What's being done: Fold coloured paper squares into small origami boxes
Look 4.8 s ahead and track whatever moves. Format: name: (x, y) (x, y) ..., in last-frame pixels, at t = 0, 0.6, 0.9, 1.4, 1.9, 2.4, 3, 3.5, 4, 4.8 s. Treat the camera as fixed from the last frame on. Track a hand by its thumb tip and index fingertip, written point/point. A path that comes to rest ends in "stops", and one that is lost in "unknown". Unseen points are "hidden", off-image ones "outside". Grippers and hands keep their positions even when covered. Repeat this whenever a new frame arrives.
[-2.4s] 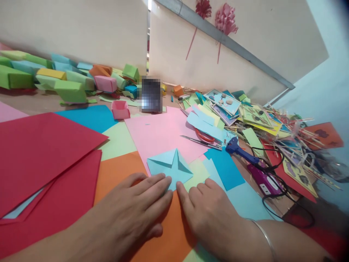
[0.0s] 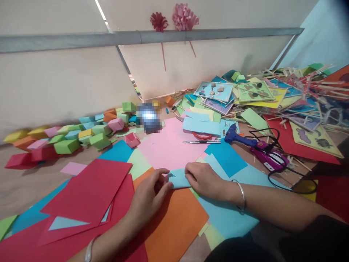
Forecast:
light blue origami paper: (179, 178) (176, 175) (175, 179) (174, 177) (169, 174) (170, 173) (172, 171) (172, 171) (173, 181) (171, 170)
left hand: (168, 180)/(169, 174) (164, 179)/(162, 185) (166, 181)/(161, 186) (173, 182)/(167, 175) (169, 180)/(165, 174) (163, 182)/(152, 157) (168, 187)/(161, 196) (166, 181)/(153, 180) (172, 185)/(167, 180) (154, 174)/(155, 162)
right hand: (189, 173)/(187, 178) (178, 181)/(180, 163) (179, 181)/(180, 171) (181, 180)/(185, 172) (180, 184)/(173, 164) (179, 181)/(178, 182) (181, 174)/(190, 173) (182, 175)/(191, 174) (180, 185)/(184, 183) (179, 171)/(174, 168)

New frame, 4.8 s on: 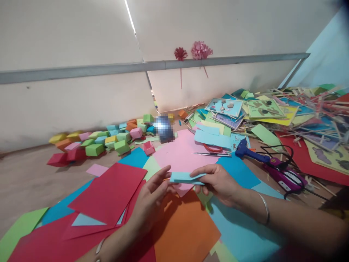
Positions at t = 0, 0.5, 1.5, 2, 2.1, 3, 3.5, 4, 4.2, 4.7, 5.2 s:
light blue origami paper: (184, 178) (126, 143) (165, 154) (171, 153) (168, 154) (167, 166) (162, 166) (160, 170) (161, 173) (170, 173) (158, 124)
left hand: (170, 180)/(170, 169) (127, 140)/(146, 134) (169, 161)/(172, 168) (168, 165)/(179, 162) (171, 162)/(174, 161) (163, 165)/(163, 171) (160, 164)/(158, 174) (158, 163)/(156, 174) (154, 164)/(150, 178) (162, 159)/(160, 163) (154, 153)/(144, 162)
right hand: (193, 179)/(187, 177) (162, 155)/(131, 159) (173, 146)/(178, 151) (180, 141)/(184, 149) (178, 145)/(182, 152) (167, 167)/(175, 171) (165, 160)/(171, 168) (163, 164)/(168, 169) (162, 164)/(160, 167) (166, 153)/(170, 162) (178, 129)/(176, 136)

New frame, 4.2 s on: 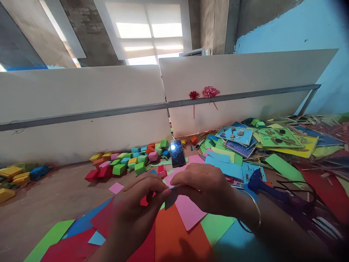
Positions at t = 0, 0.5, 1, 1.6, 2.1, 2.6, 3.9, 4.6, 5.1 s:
light blue origami paper: (172, 196) (178, 198) (173, 155) (163, 169) (169, 166) (174, 173) (173, 175) stops
left hand: (168, 188)/(163, 200) (174, 184)/(172, 188) (168, 178)/(160, 185) (171, 173)/(172, 174) (170, 172)/(175, 174) (174, 177)/(176, 186) (173, 177)/(176, 182) (172, 179)/(176, 182) (177, 180)/(178, 188)
right hand: (173, 188)/(172, 191) (177, 179)/(179, 187) (187, 159)/(186, 165) (173, 174)/(170, 178) (190, 159)/(179, 157) (188, 167)/(184, 173) (181, 169)/(183, 175) (173, 178)/(176, 183) (178, 175)/(176, 183)

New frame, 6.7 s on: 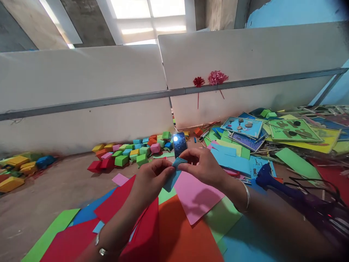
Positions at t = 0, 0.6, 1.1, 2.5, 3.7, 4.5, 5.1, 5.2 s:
light blue origami paper: (174, 174) (179, 182) (187, 196) (189, 195) (190, 193) (187, 189) stops
left hand: (177, 168)/(174, 172) (176, 189)/(170, 186) (178, 205)/(180, 216) (177, 211)/(176, 221) (183, 210)/(180, 219) (173, 193)/(179, 191) stops
right hand: (177, 165)/(179, 165) (188, 172)/(186, 168) (194, 183)/(193, 187) (204, 207)/(201, 207) (205, 196)/(202, 197) (197, 179)/(203, 182) (196, 185)/(192, 181) (198, 183)/(193, 181)

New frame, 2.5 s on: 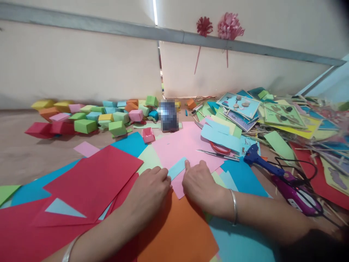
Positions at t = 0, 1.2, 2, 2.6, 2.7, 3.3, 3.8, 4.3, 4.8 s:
light blue origami paper: (177, 169) (178, 168) (176, 163) (173, 161) (173, 161) (174, 172) (169, 177) stops
left hand: (162, 185)/(161, 194) (170, 183)/(166, 192) (159, 168)/(165, 165) (161, 165)/(164, 166) (160, 166)/(163, 164) (164, 166)/(155, 176) (156, 186)/(165, 170) stops
right hand: (192, 181)/(188, 180) (194, 171)/(190, 171) (187, 154)/(193, 157) (185, 159)/(180, 155) (188, 158)/(182, 156) (193, 168)/(186, 174) (191, 172)/(183, 174) (194, 172)/(188, 170) (196, 175)/(180, 162)

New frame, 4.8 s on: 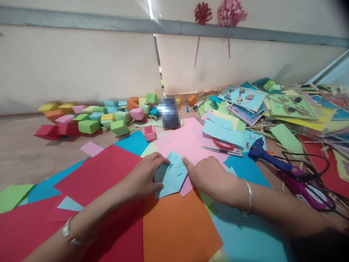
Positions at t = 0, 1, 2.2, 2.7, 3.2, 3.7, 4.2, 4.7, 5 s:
light blue origami paper: (172, 175) (174, 172) (177, 161) (174, 163) (177, 161) (176, 170) (167, 175) (174, 164) (175, 162)
left hand: (160, 183)/(169, 166) (160, 183)/(170, 166) (172, 169)/(167, 170) (161, 175)/(154, 171) (168, 172)/(164, 166) (158, 161)/(165, 167) (160, 156)/(169, 159) (164, 171)/(164, 174) (167, 169)/(163, 170)
right hand: (198, 172)/(182, 159) (200, 156)/(198, 162) (180, 167)/(189, 157) (190, 164)/(196, 157) (192, 163)/(199, 157) (185, 153)/(171, 153) (182, 162)/(182, 167) (183, 163)/(187, 161) (181, 166)/(187, 158)

